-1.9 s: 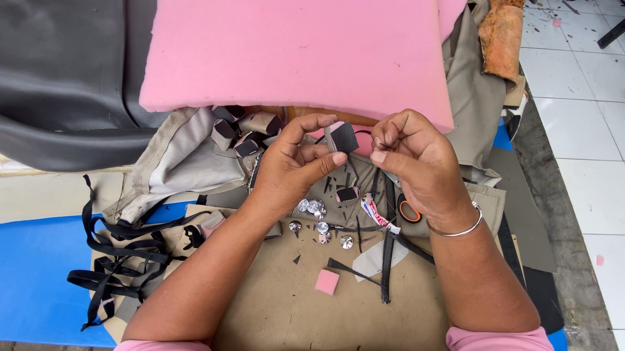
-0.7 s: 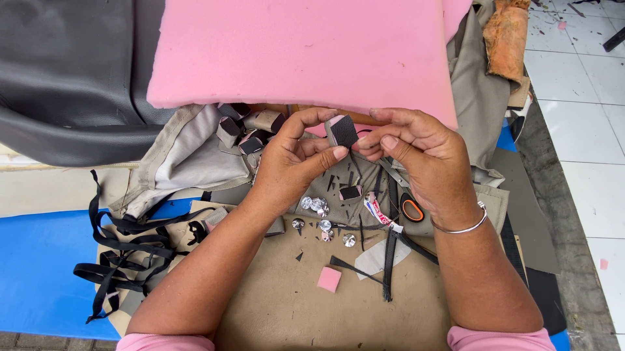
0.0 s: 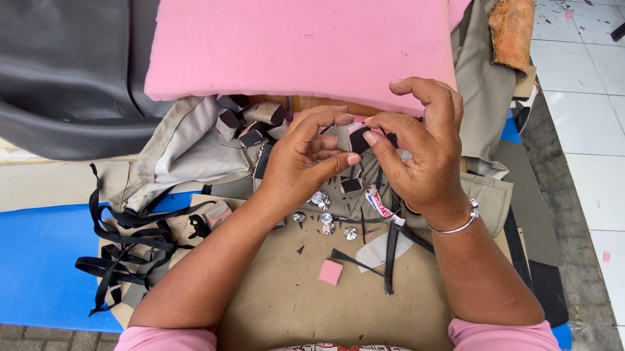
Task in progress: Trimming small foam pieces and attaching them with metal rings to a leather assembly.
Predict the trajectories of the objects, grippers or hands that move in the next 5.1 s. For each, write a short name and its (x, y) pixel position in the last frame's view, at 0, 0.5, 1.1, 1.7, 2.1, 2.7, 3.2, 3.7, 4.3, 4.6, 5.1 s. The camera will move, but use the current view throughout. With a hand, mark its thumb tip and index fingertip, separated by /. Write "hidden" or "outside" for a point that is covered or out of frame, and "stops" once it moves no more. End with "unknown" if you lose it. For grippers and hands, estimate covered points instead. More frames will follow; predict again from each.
orange and black scissors: (409, 191) (409, 191) (409, 191) (409, 191) (409, 191) (402, 180) (423, 156) (362, 174) (372, 172) stops
grey and black wrapped foam block: (356, 137) (361, 136) (358, 141) (357, 140) (343, 132) (328, 120) (321, 105) (327, 110) (354, 136) (355, 140) (354, 145)
left hand: (355, 158)/(348, 120) (358, 159)/(346, 121) (364, 168)/(352, 123) (357, 154)/(352, 127) (342, 143)/(337, 119) (319, 117)/(322, 105) (316, 114)/(322, 106) (319, 112)/(328, 108) (344, 136)/(354, 129) (347, 143)/(358, 135) (348, 145)/(357, 139)
right hand: (372, 126)/(369, 121) (381, 126)/(386, 127) (372, 131)/(375, 130) (368, 128)/(376, 131) (403, 120)/(414, 99) (414, 198)/(422, 182) (430, 184)/(419, 156) (354, 191)/(360, 164) (362, 191)/(366, 165) (367, 190)/(367, 167) (366, 193)/(367, 173)

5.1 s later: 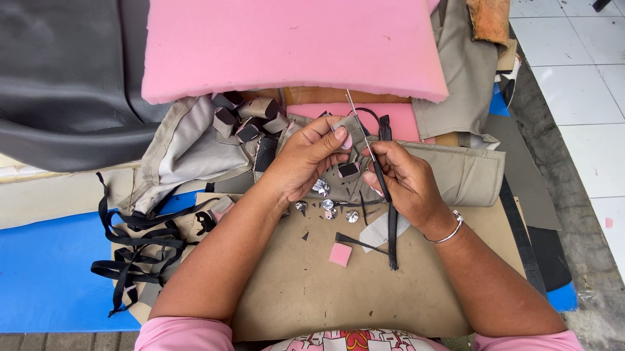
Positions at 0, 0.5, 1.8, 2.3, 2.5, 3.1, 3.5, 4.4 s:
orange and black scissors: (370, 151) (369, 150) (375, 145) (371, 149) (367, 150) (384, 134) stops
grey and black wrapped foam block: (349, 131) (349, 133) (343, 124) (338, 119) (339, 122) (329, 127) (332, 126) (343, 129)
left hand: (343, 130)/(351, 125) (345, 134)/(354, 127) (335, 126)/(340, 112) (331, 117)/(335, 111) (333, 124)/(335, 113) (313, 143)/(306, 117) (337, 154)/(326, 103) (338, 131)/(333, 110)
right hand: (365, 174)/(364, 155) (367, 173)/(366, 155) (366, 169)/(370, 142) (361, 171)/(365, 145) (359, 172)/(363, 146) (375, 157)/(380, 134) stops

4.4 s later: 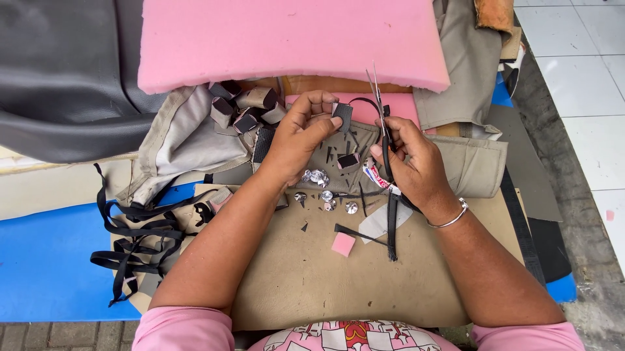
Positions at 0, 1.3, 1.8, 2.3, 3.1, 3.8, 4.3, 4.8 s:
orange and black scissors: (383, 127) (386, 123) (413, 132) (416, 127) (425, 119) (404, 128) (413, 119) (393, 140)
grey and black wrapped foam block: (341, 117) (367, 159) stops
grey wrapped pink foam block: hidden (308, 119) (314, 105) (302, 100) (277, 84) (277, 84) hidden hidden
grey wrapped foam block with black end: hidden hidden hidden hidden (356, 135) (346, 120) (333, 110) (328, 105)
left hand: (336, 121)/(331, 99) (310, 134)/(308, 108) (307, 112)/(321, 99) (312, 130)/(298, 80) (348, 135)/(356, 123) (346, 137)/(337, 108) (333, 119)/(322, 89) (326, 114)/(317, 84)
right hand: (375, 146)/(379, 123) (378, 148)/(385, 122) (417, 151)/(434, 121) (419, 143)/(433, 116) (409, 148)/(431, 110) (406, 153)/(402, 124) (410, 132)/(410, 124) (402, 159)/(389, 141)

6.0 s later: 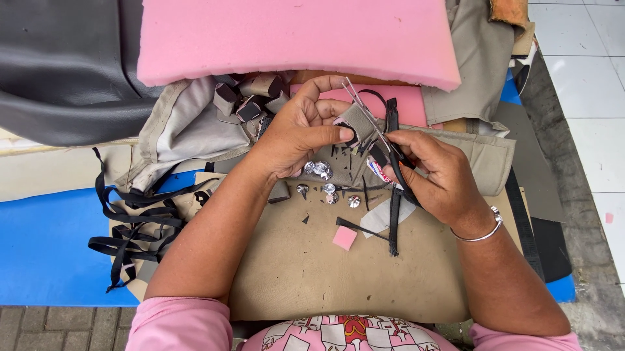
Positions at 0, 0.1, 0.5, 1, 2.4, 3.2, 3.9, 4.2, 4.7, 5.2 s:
orange and black scissors: (383, 139) (381, 140) (373, 144) (370, 148) (385, 125) (400, 123) (403, 159) stops
grey wrapped foam block with black end: (353, 127) (358, 134) (355, 144) (342, 142) (349, 140) stops
grey leather-wrapped foam block: (278, 192) (278, 192) (278, 192) (278, 192) (278, 192) (278, 192) (278, 192) (257, 188) (221, 182) (333, 126)
small pink foam square: (344, 237) (344, 237) (344, 237) (344, 237) (344, 237) (327, 121) (256, 98) (207, 144) (189, 137) (301, 133)
left hand: (351, 136)/(347, 84) (355, 145)/(354, 89) (348, 153)/(352, 94) (341, 152)/(345, 95) (317, 181)/(317, 136) (318, 123)/(336, 104) (265, 91)/(251, 102) (238, 133)/(244, 104) (222, 131)/(221, 99) (296, 125)/(305, 113)
right hand: (384, 164)/(384, 136) (380, 165)/(380, 138) (378, 170)/(375, 143) (377, 168)/(375, 148) (388, 145)/(393, 120) (411, 152)/(421, 118) (305, 218)/(285, 180) (283, 196)/(275, 192) (232, 192)/(214, 173) (338, 144)/(336, 113)

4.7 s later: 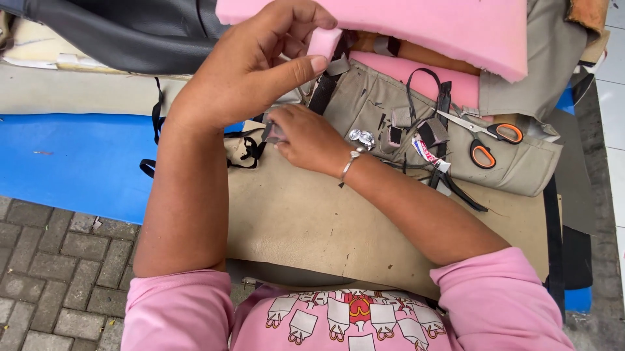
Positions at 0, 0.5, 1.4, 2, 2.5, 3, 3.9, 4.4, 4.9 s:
orange and black scissors: (474, 129) (474, 129) (474, 129) (476, 128) (506, 122) (448, 86) (432, 99) (444, 90) (432, 92)
grey leather-wrapped foam block: (274, 132) (402, 92) (403, 104) (386, 76) (389, 67) (380, 62) (398, 89) (385, 83) (374, 79)
small pink foam square: (323, 44) (377, 89) (378, 97) (378, 103) stops
left hand: (320, 62)/(329, 29) (365, 85)/(372, 77) (407, 102)/(401, 83) (386, 77)/(383, 52) (375, 68)/(386, 52) (364, 60)/(375, 43) (385, 89)/(396, 72) (380, 88)/(387, 58) (365, 60)/(373, 73)
right hand: (282, 144)/(270, 121) (401, 112)/(408, 79) (418, 122)/(416, 93) (479, 156)/(487, 123) (517, 154)/(495, 132) (452, 114)/(439, 91) (421, 130)/(418, 110) (423, 127)/(428, 97) (426, 130)/(409, 112)

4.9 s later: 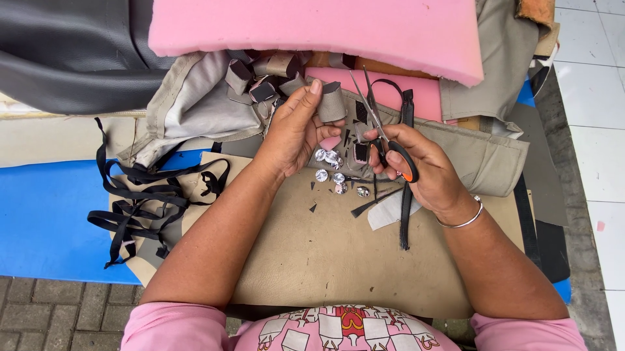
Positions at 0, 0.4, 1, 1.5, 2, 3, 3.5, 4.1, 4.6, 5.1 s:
orange and black scissors: (381, 132) (384, 128) (416, 110) (454, 120) (454, 146) (454, 146) (454, 146) (454, 146) (454, 146) hidden
grey leather-wrapped foam block: (331, 101) (324, 99) (346, 120) (346, 120) (346, 120) (346, 120) (346, 105) (350, 78) stops
small pink foam square: (330, 142) (330, 142) (330, 142) (330, 142) (330, 142) (330, 142) (336, 139) (356, 149) (375, 146) (421, 146)
small leather scrap: hidden hidden (340, 103) (349, 107) (360, 114) (341, 101) (320, 85) (282, 67) hidden hidden
left hand: (317, 84)/(329, 95) (319, 91)/(313, 72) (336, 106)/(340, 88) (341, 113)/(342, 105) (353, 123)/(353, 119) (337, 114)/(337, 105) (311, 93)/(314, 90) (276, 64)/(244, 61) (347, 179)/(342, 165) (365, 199)/(375, 192)
right hand: (388, 153)/(371, 134) (406, 136)/(371, 133) (415, 137)/(414, 101) (477, 141)/(471, 123) (392, 126)/(396, 112) (394, 147)/(387, 123) (359, 142)/(348, 115) (375, 133)/(361, 117) (373, 143)/(374, 128) (421, 121)/(422, 95)

